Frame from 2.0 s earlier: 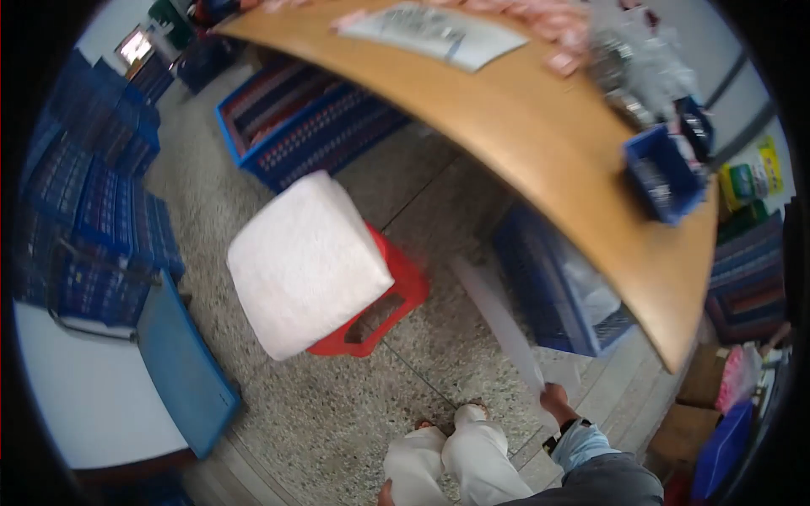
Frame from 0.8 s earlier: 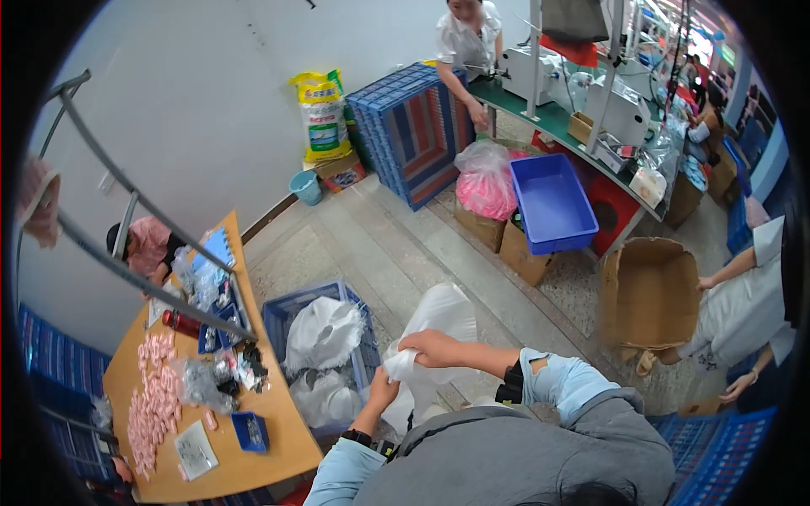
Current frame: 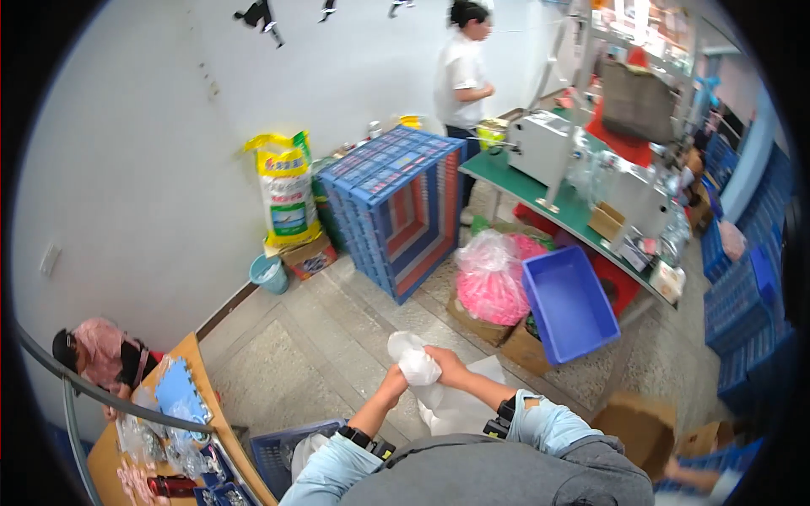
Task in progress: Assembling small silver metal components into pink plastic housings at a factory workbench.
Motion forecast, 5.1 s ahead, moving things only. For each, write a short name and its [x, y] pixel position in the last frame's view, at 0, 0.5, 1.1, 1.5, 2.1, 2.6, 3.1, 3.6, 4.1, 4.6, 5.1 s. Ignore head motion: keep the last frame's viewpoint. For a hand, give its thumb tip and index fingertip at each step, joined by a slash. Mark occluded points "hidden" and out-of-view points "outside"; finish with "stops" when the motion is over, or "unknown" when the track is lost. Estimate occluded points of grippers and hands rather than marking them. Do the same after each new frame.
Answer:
translucent white plastic bag: [437, 382] [376, 294] [312, 240] [258, 222] [232, 243] [285, 277] [269, 266] stops
left hand: [415, 364]/[418, 356] [312, 396]/[318, 403] [268, 367]/[274, 376] [291, 394]/[294, 401] [277, 332]/[284, 338] [306, 324]/[312, 328] [315, 299]/[326, 300] [336, 282]/[346, 282] [392, 304]/[399, 303] [410, 297]/[416, 300] [461, 309]/[467, 311]
right hand: [419, 373]/[419, 351] [357, 275]/[357, 270] [303, 232]/[300, 229] [252, 208]/[252, 207] [234, 248]/[232, 240] [293, 279]/[286, 279] [266, 268]/[264, 269] [248, 268]/[246, 269] [259, 286]/[258, 284] [271, 391]/[269, 387] [365, 472]/[364, 473]

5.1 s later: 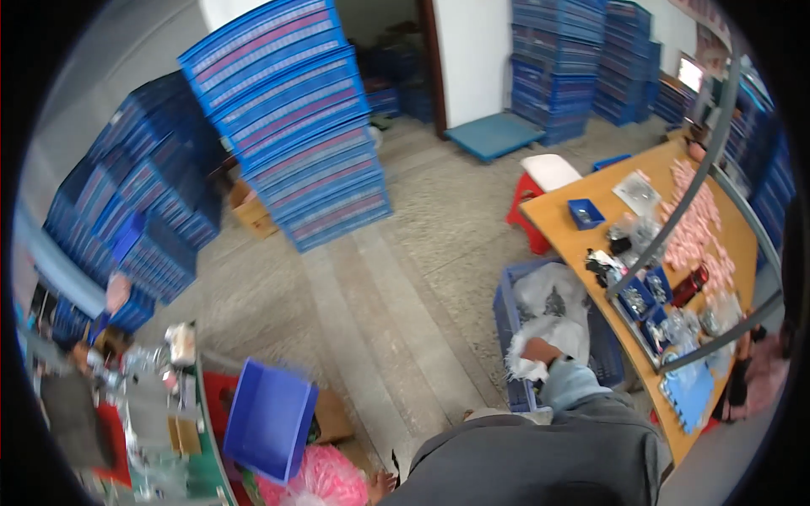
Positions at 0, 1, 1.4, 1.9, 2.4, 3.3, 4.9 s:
left hand: [376, 486]/[372, 482] [344, 256]/[345, 264] [372, 226]/[370, 234] [403, 193]/[400, 198] [447, 166]/[442, 171] [525, 155]/[519, 155] [614, 180]/[624, 177]
right hand: [528, 354]/[529, 354] [509, 348]/[516, 353] [502, 228]/[506, 233] [507, 267]/[508, 277] [491, 255]/[485, 262] [491, 237]/[487, 242] [522, 252]/[514, 271]

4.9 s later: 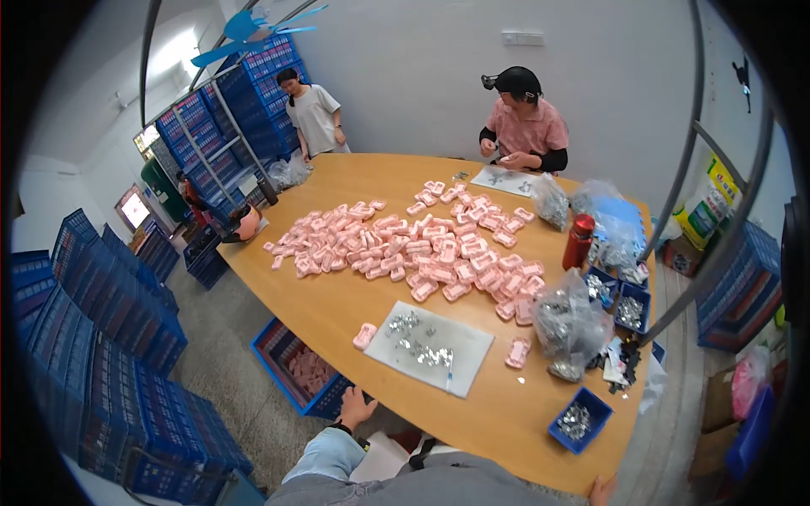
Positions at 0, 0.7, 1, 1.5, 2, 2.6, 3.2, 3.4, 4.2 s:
right hand: [598, 476]/[613, 467] [600, 487]/[611, 484] unknown

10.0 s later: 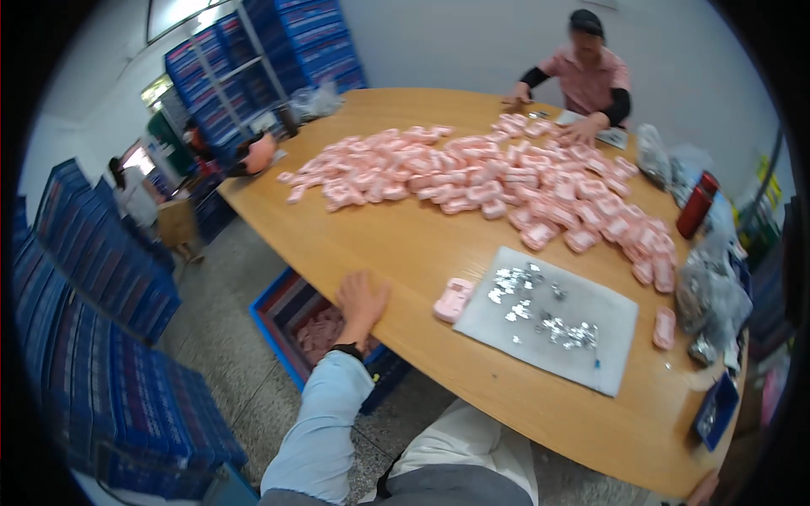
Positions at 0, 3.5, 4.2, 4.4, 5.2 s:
left hand: [388, 285]/[366, 271] [391, 286]/[368, 271] [392, 284]/[371, 270] [389, 284]/[368, 270] [466, 299]/[451, 280]

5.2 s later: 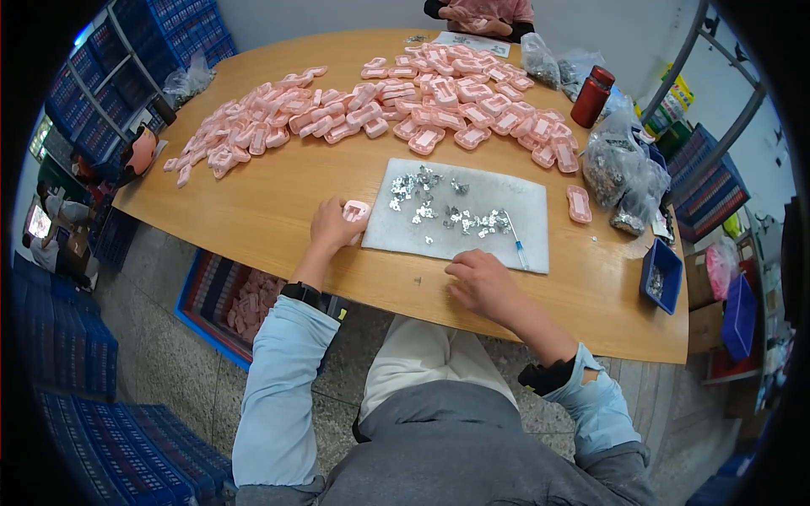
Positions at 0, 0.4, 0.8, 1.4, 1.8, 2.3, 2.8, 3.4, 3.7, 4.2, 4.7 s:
pink plastic housing: [354, 215] [350, 225] [332, 226] [350, 235] [378, 240] [395, 237] [404, 242] [406, 294] [409, 283] [394, 273] [404, 261]
left hand: [365, 220]/[345, 207] [356, 237]/[334, 206] [332, 221]/[341, 215] [332, 225]/[364, 219] [367, 231]/[388, 227] [390, 237]/[380, 227] [400, 253]/[388, 243] [412, 281]/[424, 275] [403, 259]/[425, 260] [386, 254]/[410, 241] [409, 267]/[401, 233]
right hand: [455, 286]/[453, 271] [422, 289]/[426, 284] [428, 284]/[435, 284] [448, 245]/[451, 234] [407, 278]/[412, 260] [406, 266]/[405, 255] [427, 257]/[417, 243] [421, 290]/[406, 270] [421, 271]/[407, 247] [444, 259]/[442, 250] [443, 268]/[441, 258]

